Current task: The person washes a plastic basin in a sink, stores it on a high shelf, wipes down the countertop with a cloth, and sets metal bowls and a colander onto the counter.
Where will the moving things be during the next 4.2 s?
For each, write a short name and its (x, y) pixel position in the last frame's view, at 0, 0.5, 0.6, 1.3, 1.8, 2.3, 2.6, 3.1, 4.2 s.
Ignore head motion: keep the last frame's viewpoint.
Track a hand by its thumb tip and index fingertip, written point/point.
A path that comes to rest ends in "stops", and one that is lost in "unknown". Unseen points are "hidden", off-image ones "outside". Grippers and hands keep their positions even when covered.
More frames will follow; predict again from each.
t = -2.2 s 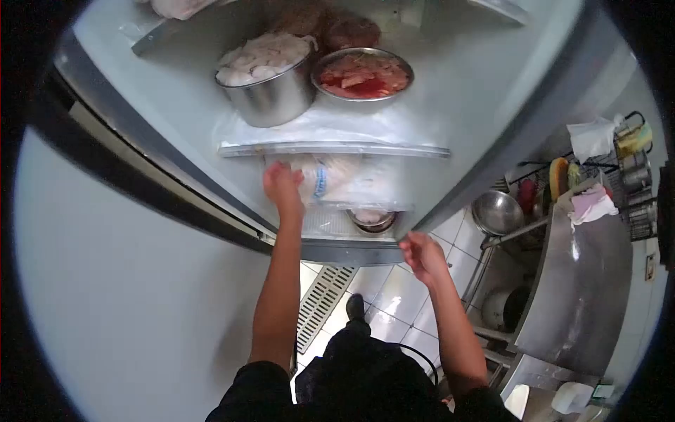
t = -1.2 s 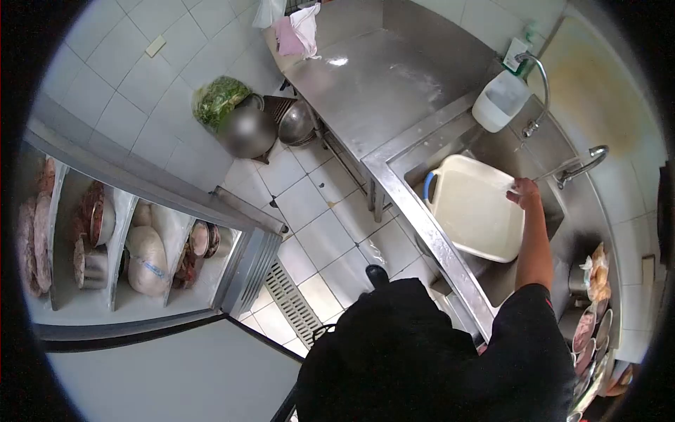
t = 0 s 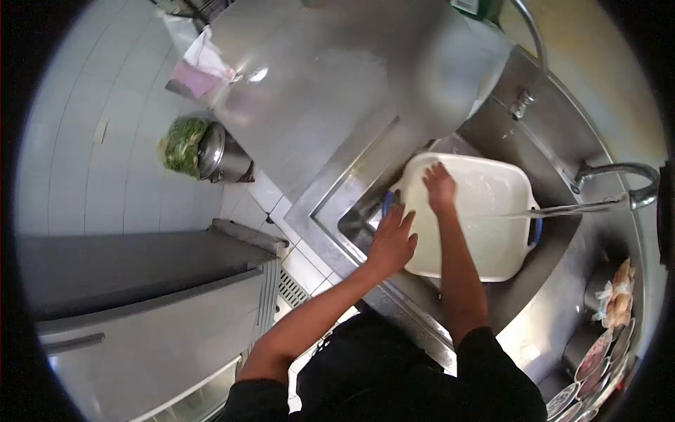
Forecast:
white plastic basin with blue handles: (467, 217) (465, 218) (462, 218) (461, 217) (465, 212) (465, 222) (471, 227) (469, 229) (485, 233)
left hand: (414, 237)/(409, 211) (413, 230)/(425, 208) (403, 226)/(414, 213) (419, 226)/(419, 223) (459, 222)/(451, 206) (409, 213)/(399, 214) (423, 205)/(410, 214) (480, 212)/(467, 213) (414, 205)/(407, 200)
right hand: (442, 168)/(434, 161) (420, 261)/(428, 264) (451, 259)/(459, 265) (461, 222)/(470, 213) (485, 244)/(496, 242) (462, 274)/(472, 273) (464, 273)/(473, 274) (446, 271)/(445, 265) (508, 244)/(507, 235)

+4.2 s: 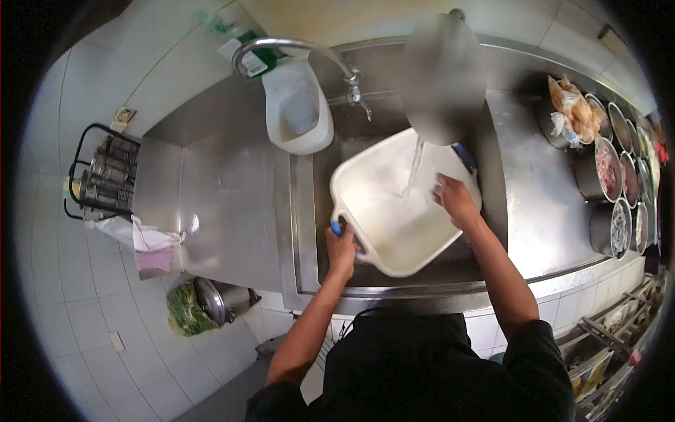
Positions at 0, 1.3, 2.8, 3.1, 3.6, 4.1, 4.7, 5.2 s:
white plastic basin with blue handles: (402, 203) (403, 194) (399, 195) (397, 191) stops
blue-green scrub sponge: (298, 114) (290, 95) (421, 159) (359, 187) (395, 254) (435, 187) (425, 142) (354, 186)
left hand: (352, 227)/(347, 227) (356, 232)/(356, 237) (349, 237)/(351, 237) (336, 230)/(347, 234) (340, 228)/(343, 230) (341, 230)/(342, 230) stops
right hand: (438, 186)/(435, 180) (299, 103)/(307, 92) (420, 172)/(419, 161) (360, 192)/(359, 181) (404, 261)/(398, 255) (427, 201)/(432, 196) (427, 150)/(423, 146) (352, 191)/(357, 179)

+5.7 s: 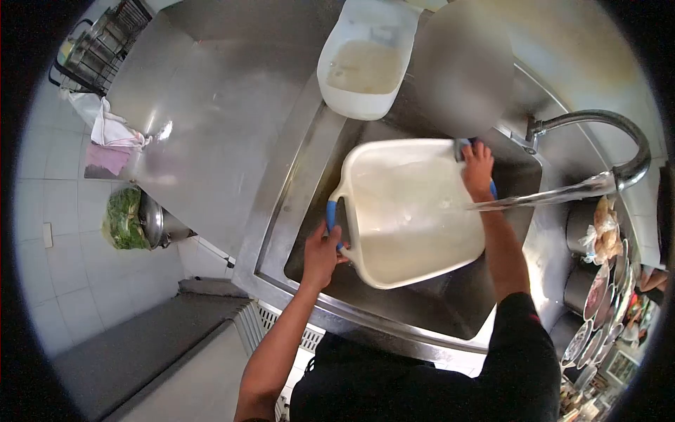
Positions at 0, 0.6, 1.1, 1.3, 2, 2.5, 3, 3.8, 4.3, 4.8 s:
white plastic basin with blue handles: (413, 211) (405, 218) (410, 216) (412, 214) (410, 219) (414, 216) (411, 214) (402, 233) (417, 249) (459, 227)
blue-green scrub sponge: (465, 149) (423, 198) (341, 209) (365, 273) (429, 194) (370, 170) (454, 195) (398, 119) (366, 64) (366, 64)
left hand: (339, 228)/(330, 218) (333, 236)/(326, 227) (314, 223)/(334, 229) (332, 226)/(336, 229) (342, 244)/(335, 229) (342, 245)/(336, 230) (342, 236)/(335, 225) (357, 241)/(344, 223) (470, 235)/(452, 226) (461, 195)/(458, 185)
right hand: (469, 162)/(466, 147) (420, 202)/(424, 196) (352, 234)/(343, 217) (377, 289)/(366, 281) (424, 200)/(430, 198) (373, 173)/(386, 171) (447, 204)/(445, 199) (394, 129)/(400, 124) (480, 179)/(475, 169) (483, 248)/(467, 236)

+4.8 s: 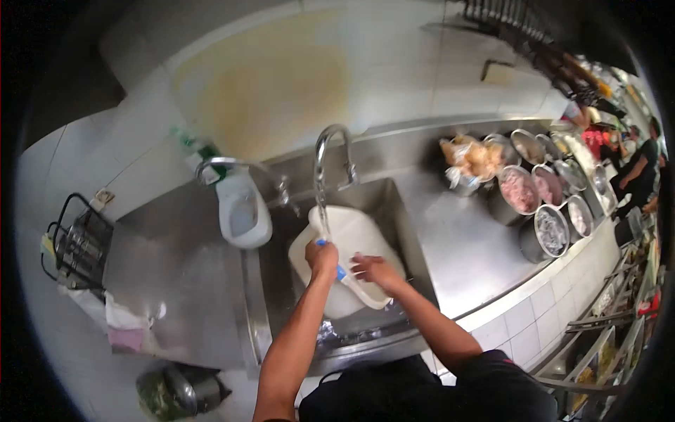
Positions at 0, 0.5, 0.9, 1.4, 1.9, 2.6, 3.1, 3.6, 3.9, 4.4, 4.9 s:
white plastic basin with blue handles: (346, 261) (298, 288) (294, 345) (362, 324) (429, 297) (422, 342) (257, 409) hidden hidden hidden hidden
left hand: (329, 244)/(327, 240) (335, 278)/(326, 263) (297, 365)/(286, 342) (287, 354)/(293, 347) (359, 335)/(364, 340) (352, 365)/(364, 360) outside unknown
right hand: (358, 259)/(351, 261) (334, 327)/(329, 324) (348, 350)/(340, 339) (421, 320)/(426, 307) (384, 339)/(423, 311) (352, 421)/(388, 405) outside/(300, 403) (358, 356)/(369, 336) (399, 344)/(411, 328) (399, 348)/(410, 334) (400, 350)/(410, 335)

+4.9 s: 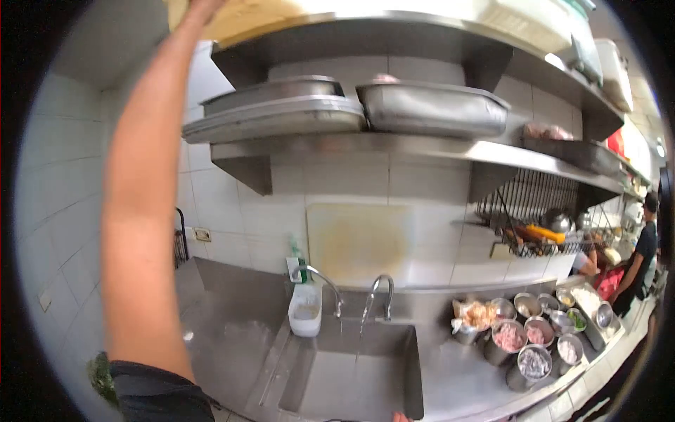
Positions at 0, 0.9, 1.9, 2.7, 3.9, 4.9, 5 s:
left hand: outside (241, 29)/(231, 15) (340, 377)/(340, 376) (346, 381)/(344, 377) (293, 404)/(289, 401) (138, 309)/(133, 300) (134, 307)/(133, 303)
right hand: outside/(394, 416) (380, 421)/(390, 418) (381, 331)/(391, 322) (386, 316)/(388, 320) (350, 397)/(354, 395) (312, 365)/(314, 365) (282, 358)/(285, 358)

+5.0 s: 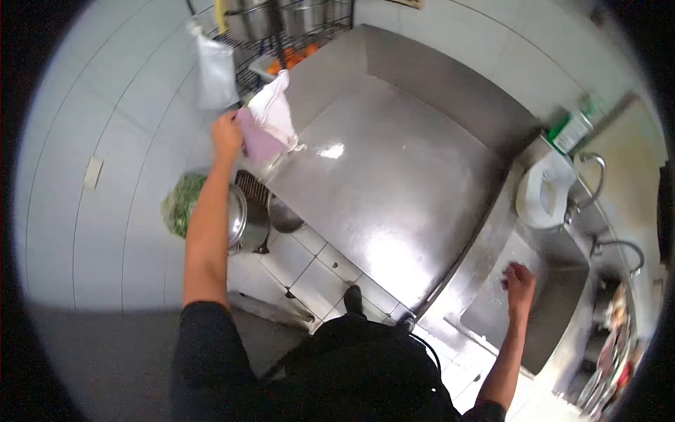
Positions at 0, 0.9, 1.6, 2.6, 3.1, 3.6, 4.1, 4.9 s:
pink cloth: (256, 137) (240, 129) (450, 251) (260, 258) (370, 154) (373, 73) (348, 116) (362, 164)
left hand: (239, 120)/(236, 112) (236, 128)/(237, 122) (270, 102)/(261, 96) (270, 99)/(260, 99) stops
right hand: (510, 269)/(509, 265) (317, 167)/(292, 182) (435, 233)/(460, 239) (255, 249)/(255, 247) (363, 150)/(369, 144) (369, 76)/(369, 66) (349, 113)/(343, 105) (354, 168)/(360, 149)

